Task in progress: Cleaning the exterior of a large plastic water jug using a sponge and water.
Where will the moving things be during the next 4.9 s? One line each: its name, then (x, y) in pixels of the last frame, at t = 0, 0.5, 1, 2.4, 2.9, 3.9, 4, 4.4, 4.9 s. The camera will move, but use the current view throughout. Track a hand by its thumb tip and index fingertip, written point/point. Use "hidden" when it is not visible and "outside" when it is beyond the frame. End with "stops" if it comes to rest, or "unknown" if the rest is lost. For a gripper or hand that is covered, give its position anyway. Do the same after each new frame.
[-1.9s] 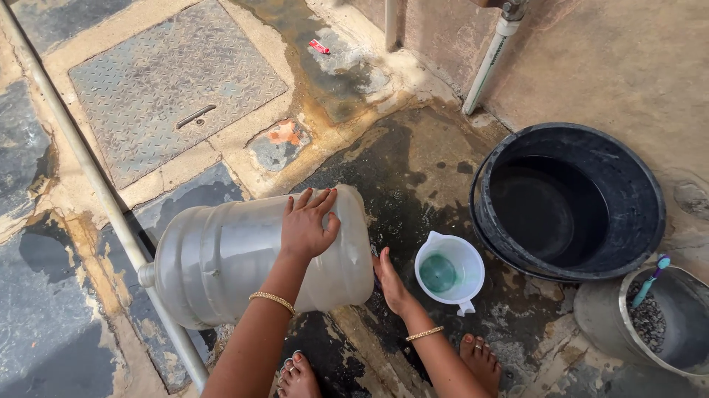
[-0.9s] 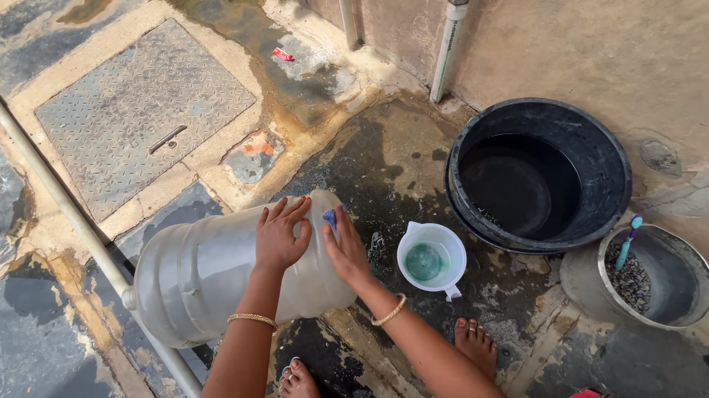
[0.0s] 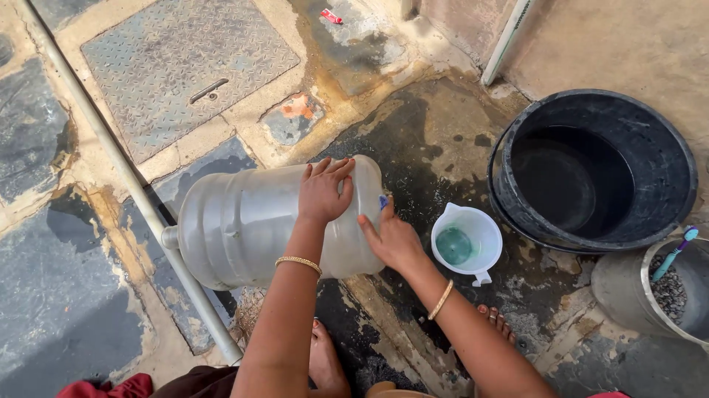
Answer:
large clear plastic water jug: (279, 224) (282, 221) (279, 222) (263, 209) (261, 219) (267, 185) (265, 186) (265, 196) (265, 221)
blue scrub sponge: (383, 202) (377, 219) (373, 202) (331, 245) (371, 230) (344, 218) (359, 159) (375, 220) (379, 222)
left hand: (347, 179)/(352, 160) (350, 184)/(355, 162) (349, 186)/(354, 165) (337, 180)/(338, 158) (336, 175)/(331, 152) (347, 151)/(348, 135) (348, 151)/(349, 134) (341, 147)/(342, 134) (346, 185)/(330, 162)
right hand: (360, 217)/(394, 198) (365, 233)/(388, 203) (358, 218)/(385, 186) (315, 281)/(330, 241) (340, 251)/(360, 230) (321, 249)/(344, 212) (349, 171)/(363, 148) (331, 245)/(360, 218) (333, 247)/(369, 231)

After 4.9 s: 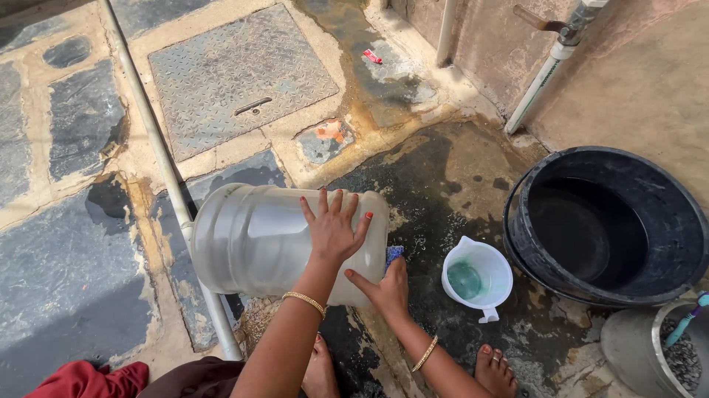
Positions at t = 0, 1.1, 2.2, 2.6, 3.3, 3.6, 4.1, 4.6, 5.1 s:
blue scrub sponge: (394, 255) hidden (393, 257) (373, 255) (368, 193) (378, 224) (375, 224) (366, 226) (367, 226)
left hand: (367, 217)/(354, 194) (364, 212)/(355, 195) (359, 206)/(356, 193) (353, 204)/(354, 194) (356, 196)/(356, 192) (361, 205)/(356, 193) (353, 205)/(354, 196) (349, 198)/(349, 191) (347, 197)/(346, 186)
right hand: (349, 274)/(384, 263) (400, 236)/(368, 239) (392, 239)/(385, 243) (368, 263)/(363, 250) (361, 201)/(363, 195) (450, 217)/(445, 214) (454, 218)/(443, 221) (356, 251)/(369, 220) (372, 229)/(371, 209)

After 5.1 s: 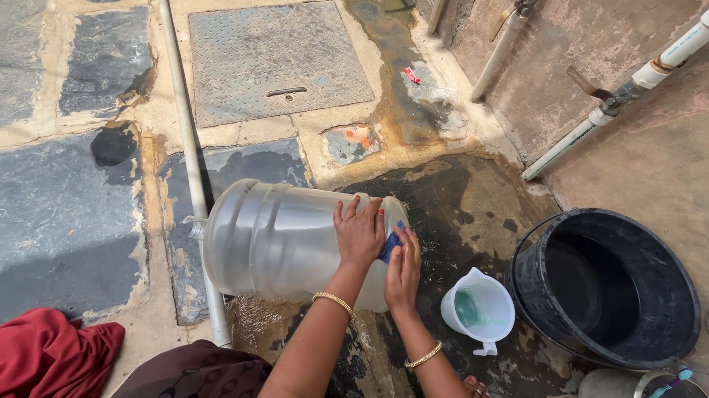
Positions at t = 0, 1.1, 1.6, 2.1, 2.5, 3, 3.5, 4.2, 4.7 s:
blue scrub sponge: (391, 244) (402, 295) (400, 257) (392, 204) (401, 225) (399, 288) (407, 267) (384, 277) (382, 275)
left hand: (379, 211)/(379, 200) (379, 216)/(379, 197) (380, 220)/(380, 201) (376, 209)/(374, 204) (376, 207)/(375, 205) (375, 201)/(373, 204) (382, 233)/(381, 212) (384, 214)/(384, 209) (384, 216)/(382, 211)
right hand: (397, 249)/(398, 229) (360, 300)/(387, 279) (367, 266)/(404, 245) (392, 206)/(386, 197) (391, 233)/(402, 216) (366, 311)/(398, 279) (370, 273)/(409, 261) (364, 302)/(386, 265) (353, 309)/(387, 266)

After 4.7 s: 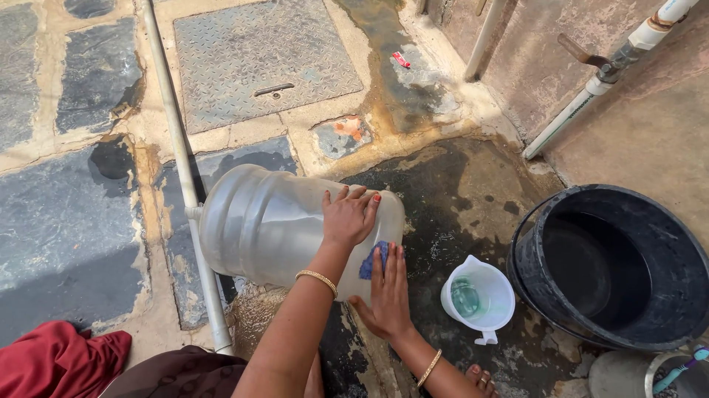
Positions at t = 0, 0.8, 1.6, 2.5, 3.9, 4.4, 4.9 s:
large clear plastic water jug: (300, 232) (302, 226) (300, 224) (296, 225) (312, 234) (325, 235) (311, 240)
blue scrub sponge: (376, 260) (393, 219) (368, 253) (378, 255) (396, 336) stops
left hand: (376, 199)/(375, 193) (385, 230)/(374, 197) (372, 201)/(375, 187) (369, 190)/(369, 178) (388, 257)/(383, 211) (337, 208)/(316, 185) (387, 242)/(380, 203)
right hand: (350, 296)/(381, 250) (483, 286)/(483, 283) (364, 268)/(372, 241) (363, 266)/(401, 243) (486, 268)/(485, 268) (499, 236)/(491, 234) (490, 227)/(483, 229)

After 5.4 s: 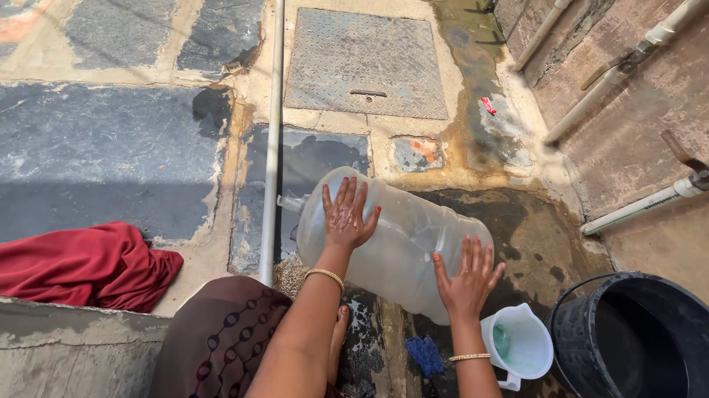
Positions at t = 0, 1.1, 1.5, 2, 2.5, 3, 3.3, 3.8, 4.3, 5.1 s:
large clear plastic water jug: (390, 245) (395, 246) (395, 249) (396, 247) (401, 245) (405, 245) (389, 252) (396, 245) (396, 248) (401, 253)
left hand: (381, 211)/(366, 186) (409, 248)/(410, 214) (403, 257)/(401, 216) (400, 231)/(393, 200) (387, 237)/(367, 205) (394, 237)/(373, 205) (419, 254)/(412, 219) (421, 251)/(418, 217) (423, 257)/(418, 217) (440, 251)/(429, 219)
right hand: (434, 260)/(456, 234) (510, 363)/(499, 353) (506, 363)/(502, 352) (404, 261)/(410, 237) (368, 192)/(377, 176) (468, 257)/(511, 253) (451, 297)/(486, 284) (510, 351)/(503, 338) (372, 236)/(384, 216) (503, 358)/(516, 362)

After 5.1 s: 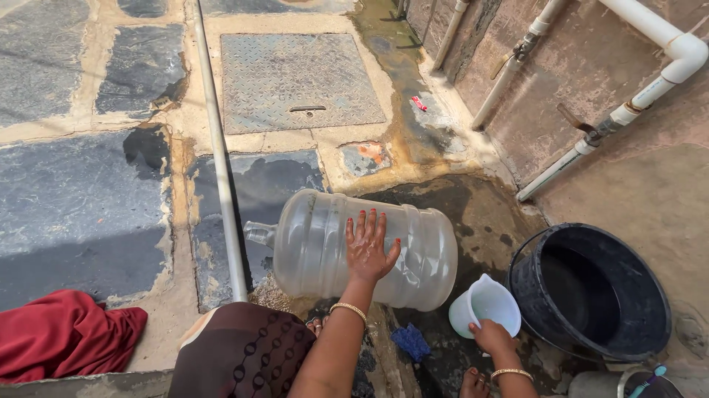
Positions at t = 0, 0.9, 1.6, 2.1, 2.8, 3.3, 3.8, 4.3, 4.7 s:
large clear plastic water jug: (362, 250) (361, 253) (358, 255) (344, 257) (366, 263) (375, 259) (380, 257) (366, 296) (367, 299)
white plastic mug with spout: (485, 310) (488, 286) (508, 301) (486, 282) (501, 316) (510, 311) (546, 284) (514, 301) (548, 298)
left hand: (396, 240)/(380, 213) (357, 225)/(335, 204) (412, 251)/(399, 216) (436, 300)/(439, 273) (386, 320)/(383, 277) (441, 299)/(441, 260) (358, 228)/(339, 195) (382, 251)/(361, 236) (428, 323)/(436, 277)
right hand: (470, 319)/(480, 320) (495, 316)/(509, 304) (503, 309)/(510, 302) (479, 297)/(484, 290) (507, 339)/(516, 328) (471, 316)/(486, 305) (537, 296)/(555, 289) (477, 312)/(493, 298) (534, 305)/(551, 295)

